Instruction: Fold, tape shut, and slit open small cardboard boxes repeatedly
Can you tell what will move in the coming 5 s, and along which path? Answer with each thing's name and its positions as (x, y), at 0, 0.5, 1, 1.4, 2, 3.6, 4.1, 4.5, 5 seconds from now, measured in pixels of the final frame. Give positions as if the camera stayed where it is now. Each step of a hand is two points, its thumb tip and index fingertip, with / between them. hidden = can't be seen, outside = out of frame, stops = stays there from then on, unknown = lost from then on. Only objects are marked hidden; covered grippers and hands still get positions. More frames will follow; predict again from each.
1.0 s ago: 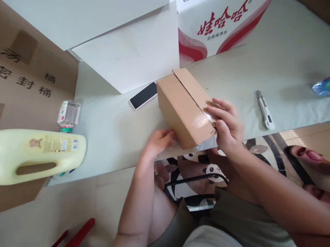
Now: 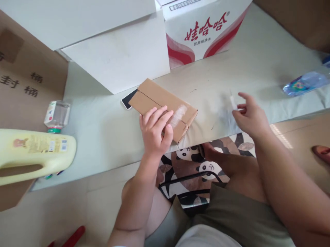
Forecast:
small brown cardboard box: (163, 110) (157, 107) (155, 106) (156, 106) (154, 108) (157, 118) (153, 126) (148, 110) (195, 88)
white utility knife: (234, 104) (227, 90) (204, 120) (199, 125) (230, 106) (198, 118) stops
left hand: (169, 124)/(173, 113) (167, 119)/(167, 109) (166, 121)/(167, 112) (167, 120)/(167, 112) (164, 123)/(164, 116) (116, 129)/(122, 131) unknown
right hand: (233, 112)/(236, 98) (233, 83)/(224, 86) (184, 119)/(181, 116) (182, 120)/(177, 120) (225, 96)/(216, 101) (188, 106)/(191, 117) (191, 108)/(191, 114) (192, 106)/(192, 112) (221, 105)/(227, 116)

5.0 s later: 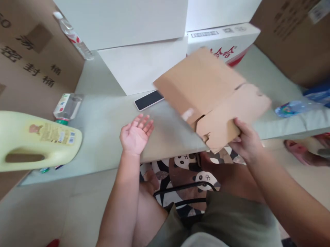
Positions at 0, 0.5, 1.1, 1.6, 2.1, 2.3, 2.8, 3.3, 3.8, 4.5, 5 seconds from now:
small brown cardboard box: (211, 99) outside hidden hidden hidden hidden hidden hidden hidden hidden hidden
small brown cardboard box: hidden hidden hidden (83, 67) (83, 67) (83, 67) (89, 67) (151, 122) (177, 131) (174, 138) (175, 138)
left hand: (131, 123)/(140, 116) (140, 121)/(150, 119) (126, 126)/(137, 123) (102, 134)/(111, 128) (94, 138)/(96, 136) (93, 136)/(93, 135) (89, 139)/(95, 139) (70, 143)/(77, 136) (120, 136)/(133, 129) (143, 125)/(138, 119) (147, 126)/(151, 119)
right hand: (235, 116)/(237, 126) (296, 65)/(308, 61) (237, 82)/(237, 83) (132, 115)/(134, 113) (85, 94)/(82, 84) (71, 84)/(48, 62) (70, 79)/(80, 77) (153, 130)/(153, 126) (199, 128)/(204, 114) (210, 142)/(197, 137) (201, 140)/(194, 139)

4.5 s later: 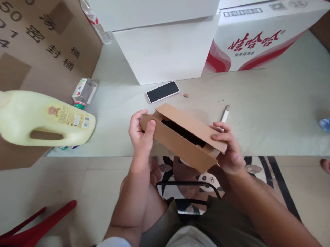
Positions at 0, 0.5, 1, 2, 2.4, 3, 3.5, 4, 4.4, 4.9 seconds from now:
small brown cardboard box: (183, 137) (185, 137) (178, 129) (182, 130) (181, 128) (197, 110) (199, 124) (193, 124) stops
white utility knife: (225, 117) (225, 117) (225, 117) (225, 117) (225, 117) (225, 117) (225, 117) (225, 117) (225, 122) (255, 135)
left hand: (152, 121)/(147, 112) (157, 121)/(162, 115) (141, 118)/(145, 111) (154, 118)/(157, 111) (147, 117)/(152, 111) unknown
right hand: (227, 151)/(211, 142) (215, 145)/(207, 143) (220, 139)/(217, 121) (207, 155)/(215, 134) (216, 144)/(224, 120) (212, 148)/(229, 119) (223, 141)/(214, 123) (225, 126)/(216, 115) (216, 129)/(219, 127) (269, 133)/(253, 113)

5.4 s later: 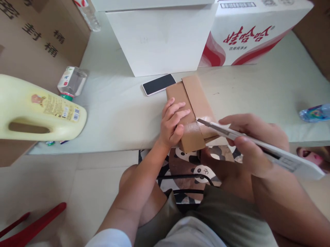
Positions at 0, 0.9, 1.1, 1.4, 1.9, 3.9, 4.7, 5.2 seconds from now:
small brown cardboard box: (191, 114) (192, 114) (191, 114) (192, 114) (191, 113) (182, 118) (195, 102) outside
white utility knife: (248, 122) (226, 149) (223, 146) (226, 146) (272, 154) hidden hidden (211, 120)

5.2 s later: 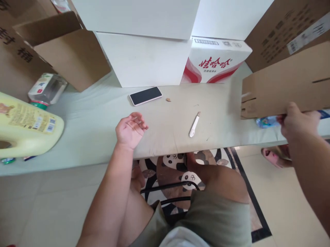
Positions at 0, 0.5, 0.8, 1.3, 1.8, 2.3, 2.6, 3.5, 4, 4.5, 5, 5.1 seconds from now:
small brown cardboard box: (289, 84) (239, 72) stops
small brown cardboard box: (67, 52) (67, 52) (67, 52) (67, 52) (68, 59) (71, 64) (112, 80) (185, 122) (182, 123) (170, 131) stops
left hand: (131, 117)/(138, 116) (130, 115)/(138, 115) (114, 117)/(123, 117) (70, 127)/(75, 126) (65, 127)/(72, 126) (64, 130)/(69, 132) (47, 141)/(48, 143) (136, 116)/(135, 114) (135, 119)/(138, 114) (105, 120)/(126, 115) (121, 112)/(131, 121) (122, 111)/(131, 120)

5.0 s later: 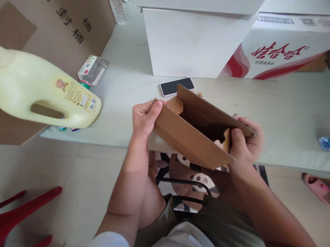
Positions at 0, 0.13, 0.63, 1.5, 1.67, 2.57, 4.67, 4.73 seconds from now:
small brown cardboard box: (200, 127) (201, 127) (197, 130) (191, 125) (193, 124) (204, 101) (200, 116) (200, 115)
left hand: (159, 100)/(164, 111) (161, 99)/(165, 110) (169, 103)/(166, 96) (156, 108)/(165, 103) (155, 107)/(164, 102) (158, 102)/(172, 111) unknown
right hand: (234, 128)/(236, 122) (233, 132)/(237, 123) (235, 145)/(220, 132) (240, 134)/(236, 118) (226, 127)/(225, 118) (225, 134)/(236, 100) (212, 134)/(211, 115) (212, 134)/(210, 115)

